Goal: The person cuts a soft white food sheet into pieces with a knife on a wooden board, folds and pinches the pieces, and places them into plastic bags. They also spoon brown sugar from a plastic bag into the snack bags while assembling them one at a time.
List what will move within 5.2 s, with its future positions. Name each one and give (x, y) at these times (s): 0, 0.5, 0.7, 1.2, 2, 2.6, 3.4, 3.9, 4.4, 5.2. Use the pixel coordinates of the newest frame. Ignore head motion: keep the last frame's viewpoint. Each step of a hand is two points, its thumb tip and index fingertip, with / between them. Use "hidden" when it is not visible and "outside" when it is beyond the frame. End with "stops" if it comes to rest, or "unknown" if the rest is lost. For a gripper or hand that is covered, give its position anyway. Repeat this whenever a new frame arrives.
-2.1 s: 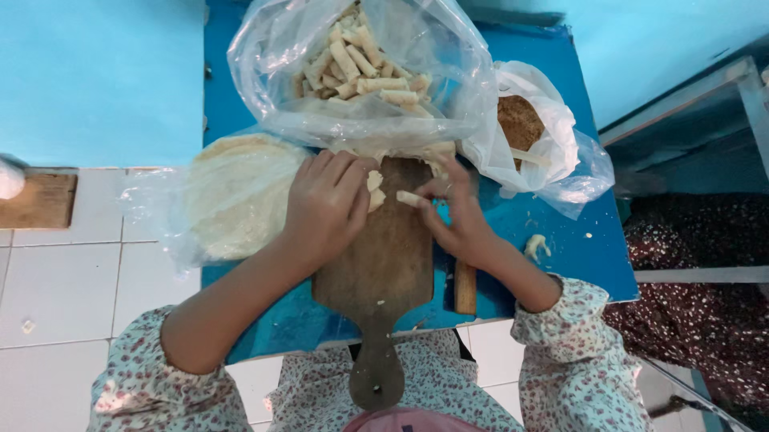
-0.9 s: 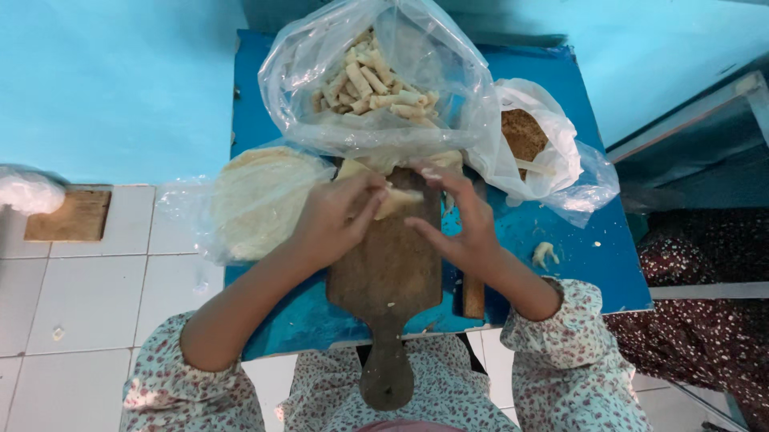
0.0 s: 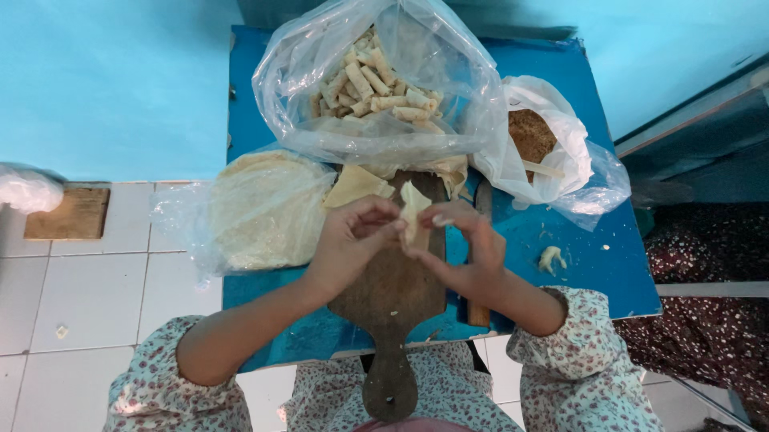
thin stack of cut wrappers: (412, 211) (422, 215) (417, 214) (386, 206) (389, 200) (414, 216) (380, 196) (378, 193) (411, 215) (412, 232)
single cut wrapper piece: hidden hidden hidden (464, 195) (413, 209) stops
left hand: (399, 226)/(402, 216) (411, 238)/(406, 228) (412, 241)/(397, 221) (366, 197)/(370, 176) (367, 204)/(373, 186) (411, 232)/(406, 215) (356, 196)/(363, 177) (355, 192)/(362, 174) (405, 228)/(397, 213) (420, 246)/(407, 223)
right hand: (414, 252)/(439, 219) (428, 232)/(454, 196) (432, 227)/(452, 191) (495, 187)/(517, 160) (433, 216)/(447, 191) (422, 234)/(442, 201) (430, 235)/(427, 225) (415, 246)/(416, 233) (417, 246)/(445, 217) (431, 236)/(447, 201)

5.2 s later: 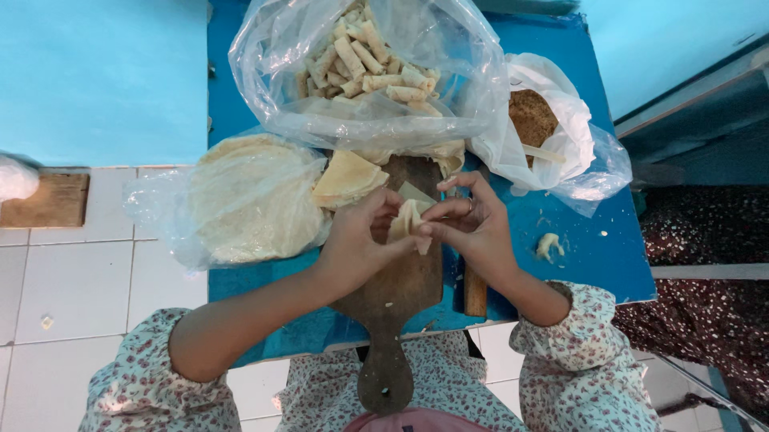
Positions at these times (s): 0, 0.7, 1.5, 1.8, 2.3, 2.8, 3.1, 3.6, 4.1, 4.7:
thin stack of cut wrappers: (408, 223) (375, 193) (412, 208) (426, 238) (385, 198) (380, 190) (392, 198) (425, 222) (400, 202) (372, 194)
single cut wrapper piece: hidden (410, 224) (415, 241) stops
single cut wrapper piece: hidden hidden hidden hidden (472, 210) (411, 251) (415, 262) stops
single cut wrapper piece: hidden hidden hidden hidden hidden hidden hidden hidden (463, 207) (407, 292)
left hand: (417, 238)/(403, 213) (360, 183)/(357, 169) (395, 214)/(396, 198) (417, 241)/(413, 235) (364, 188)/(367, 184) (358, 179)/(362, 175) (376, 195)/(375, 191) (409, 237)/(415, 227) (376, 203)/(376, 193) (351, 183)/(352, 176)
right hand: (429, 227)/(445, 189) (430, 242)/(433, 235) (429, 249)/(463, 224) (426, 238)/(457, 211) (490, 214)/(527, 197) (416, 273)/(415, 258) (432, 253)/(454, 232) (431, 236)/(464, 203) (494, 205)/(514, 180) (422, 317)/(413, 304)

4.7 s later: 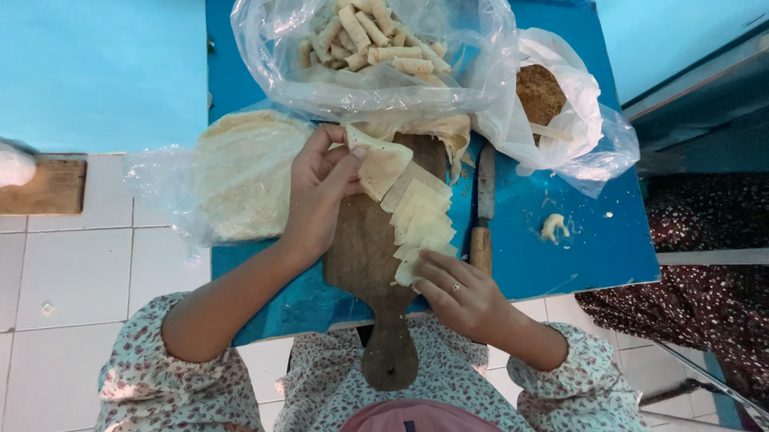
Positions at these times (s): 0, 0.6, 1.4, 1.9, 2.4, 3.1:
thin stack of cut wrappers: (380, 163) (390, 170) (427, 233) (426, 256) (419, 252) (431, 253)
left hand: (359, 152)/(359, 145) (378, 170)/(369, 163) (420, 243)/(398, 211) (410, 280)/(415, 250) (404, 248)/(402, 233) (399, 255)/(403, 235)
right hand: (429, 291)/(421, 277) (421, 248)/(421, 229) (452, 236)/(478, 190) (433, 254)/(445, 207) (427, 241)/(426, 202) (559, 225)/(558, 208)

